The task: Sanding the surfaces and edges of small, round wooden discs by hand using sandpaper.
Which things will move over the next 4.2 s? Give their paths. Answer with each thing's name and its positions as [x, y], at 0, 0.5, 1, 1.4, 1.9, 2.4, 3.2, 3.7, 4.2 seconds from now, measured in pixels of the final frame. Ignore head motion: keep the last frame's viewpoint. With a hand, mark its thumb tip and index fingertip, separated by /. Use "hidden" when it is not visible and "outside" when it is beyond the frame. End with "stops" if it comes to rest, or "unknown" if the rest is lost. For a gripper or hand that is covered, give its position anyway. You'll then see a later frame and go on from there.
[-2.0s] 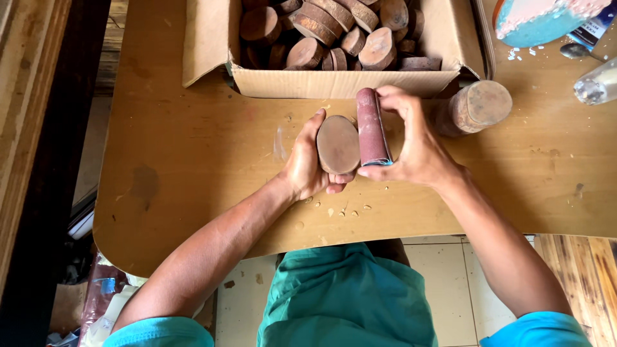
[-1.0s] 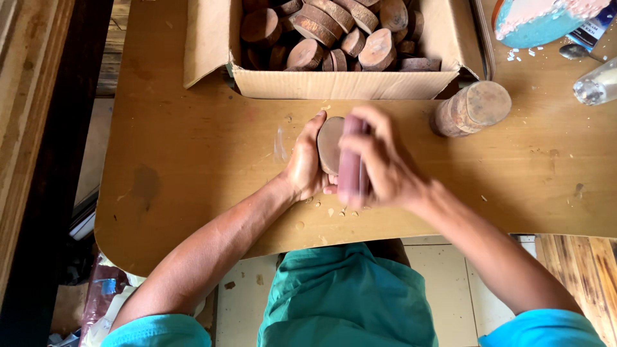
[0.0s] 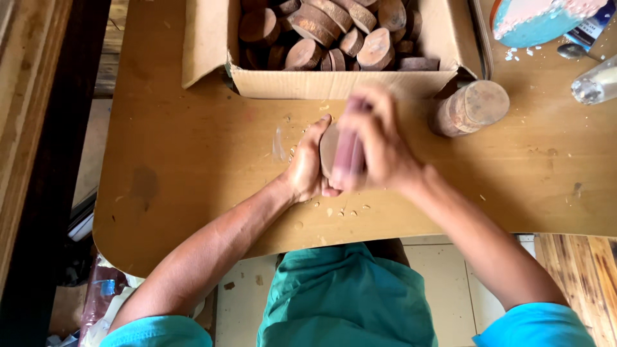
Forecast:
rolled maroon sandpaper: [351, 142] [350, 142] [354, 136] [340, 182] [338, 187] [345, 173] [330, 179] [332, 170] [344, 184]
left hand: [323, 123]/[344, 151] [326, 119]/[349, 149] [327, 120]/[351, 149] [328, 119]/[348, 143] [330, 114]/[351, 141] [325, 120]/[344, 155] [324, 113]/[342, 146] [327, 117]/[345, 139] [325, 116]/[349, 145]
right hand: [328, 180]/[341, 131] [327, 184]/[339, 133] [332, 182]/[342, 126] [326, 227]/[320, 170] [330, 233]/[321, 179] [331, 221]/[329, 162] [319, 199]/[334, 141] [315, 203]/[328, 155] [324, 203]/[337, 167]

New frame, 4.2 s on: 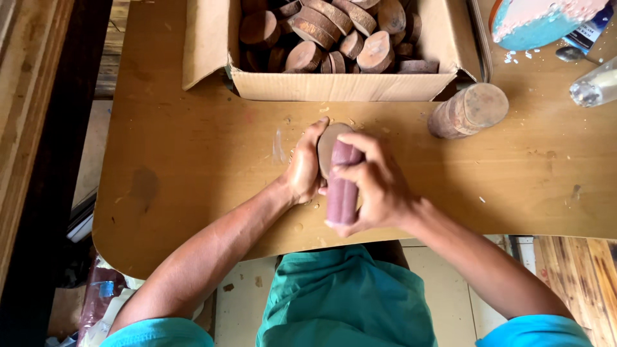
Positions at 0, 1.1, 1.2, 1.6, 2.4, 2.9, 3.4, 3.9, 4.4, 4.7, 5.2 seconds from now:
rolled maroon sandpaper: [344, 183] [355, 139] [368, 114] [363, 127] [338, 170] [350, 167] [362, 122] [347, 159] [346, 159] [348, 137] [338, 161]
left hand: [326, 116]/[349, 145] [321, 113]/[345, 141] [322, 113]/[347, 143] [323, 118]/[349, 145] [324, 112]/[348, 131] [322, 116]/[347, 148] [317, 111]/[347, 142] stops
right hand: [324, 203]/[337, 166] [331, 179]/[353, 126] [344, 153]/[367, 105] [339, 175]/[356, 122] [321, 207]/[328, 152] [335, 215]/[344, 157] [349, 166]/[358, 101] [342, 208]/[349, 144] [339, 206]/[362, 132] [341, 186]/[366, 113] [337, 206]/[358, 132]

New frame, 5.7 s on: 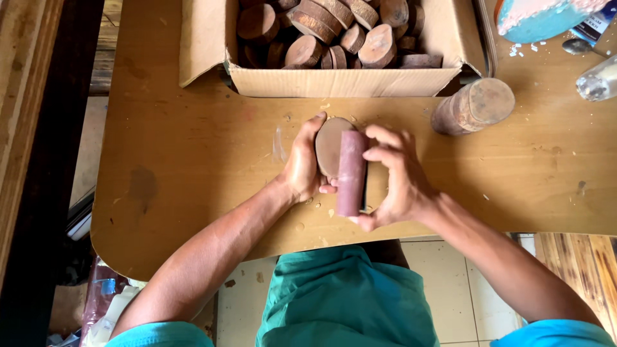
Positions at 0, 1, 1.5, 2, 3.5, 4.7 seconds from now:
rolled maroon sandpaper: [352, 173] [345, 180] [342, 168] [359, 150] [365, 128] [362, 127]
right hand: [348, 213]/[369, 150] [346, 221]/[348, 160] [343, 217]/[344, 155] [352, 203]/[365, 143] [348, 175]/[376, 117] [345, 176]/[374, 117]

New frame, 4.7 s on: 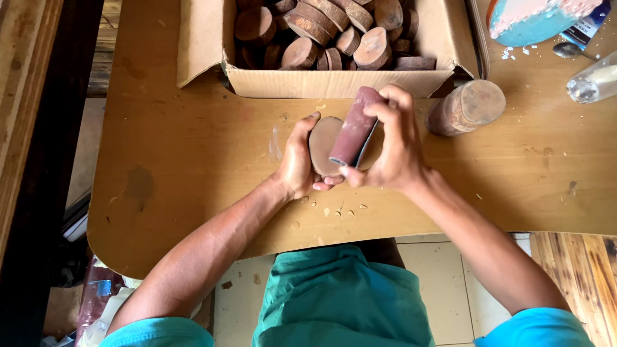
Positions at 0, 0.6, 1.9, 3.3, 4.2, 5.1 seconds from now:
rolled maroon sandpaper: [357, 127] [337, 162] [345, 174] [341, 174] [326, 176] [315, 161]
left hand: [317, 116]/[345, 146] [303, 113]/[329, 114] [308, 112]/[336, 125] [312, 115]/[332, 130] [316, 112]/[329, 129] [314, 116]/[337, 133]
right hand: [340, 176]/[368, 118] [330, 202]/[354, 146] [339, 217]/[342, 162] [326, 209]/[328, 160] [316, 212]/[313, 164] [298, 195]/[310, 145]

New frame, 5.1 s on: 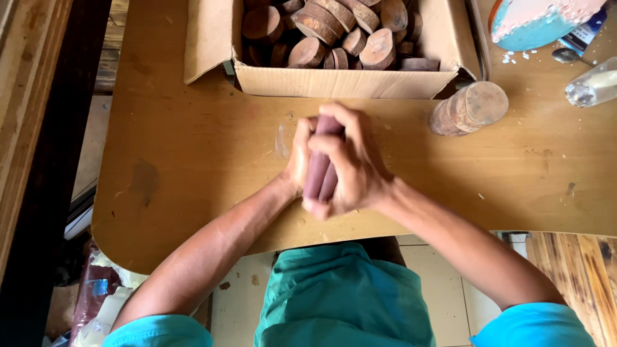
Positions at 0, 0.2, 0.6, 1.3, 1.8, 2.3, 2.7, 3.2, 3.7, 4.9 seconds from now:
rolled maroon sandpaper: [324, 159] [334, 141] [326, 172] [353, 116] [349, 109] [354, 126] [353, 137] [354, 136] [381, 130] [337, 177]
left hand: [323, 115]/[345, 133] [332, 124]/[338, 139] [332, 117]/[344, 133] [321, 118]/[344, 139] [322, 120]/[350, 136] [318, 113]/[341, 137] [320, 116]/[339, 134] stops
right hand: [307, 193]/[319, 144] [309, 171]/[329, 121] [301, 197]/[319, 151] [327, 139]/[348, 107] [326, 129]/[348, 103] [331, 147]/[351, 112] [330, 162]/[350, 129] [331, 158]/[354, 123] [361, 137]/[383, 112] [315, 198]/[336, 166]

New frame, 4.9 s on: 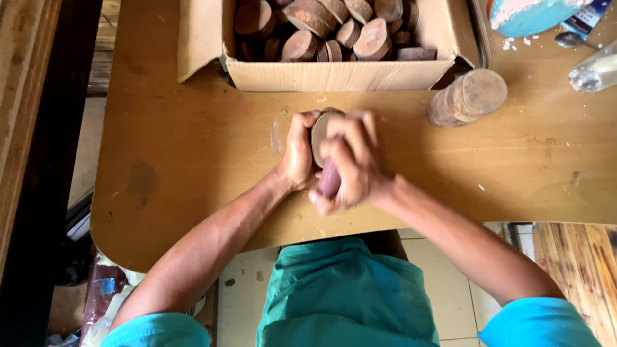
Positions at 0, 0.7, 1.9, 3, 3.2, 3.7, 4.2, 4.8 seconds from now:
round wooden disc: [330, 140] [333, 144] [331, 139] [350, 128] [350, 134] [351, 136] [350, 142] [353, 144]
rolled maroon sandpaper: [332, 172] [338, 109] [397, 95] [390, 125] [387, 128] [387, 127] [369, 155] [358, 150]
left hand: [318, 111]/[339, 123] [321, 121]/[344, 145] [317, 107]/[355, 125] [367, 166]/[345, 90] [364, 173]/[339, 99] [365, 177]/[347, 102] [365, 181]/[352, 111] [362, 195]/[359, 123]
right hand: [309, 194]/[330, 161] [319, 124]/[346, 96] [377, 99]/[398, 83] [378, 139]/[387, 103] [377, 144]/[381, 106] [381, 134]/[380, 107] [348, 177]/[367, 138] [341, 175]/[358, 139]

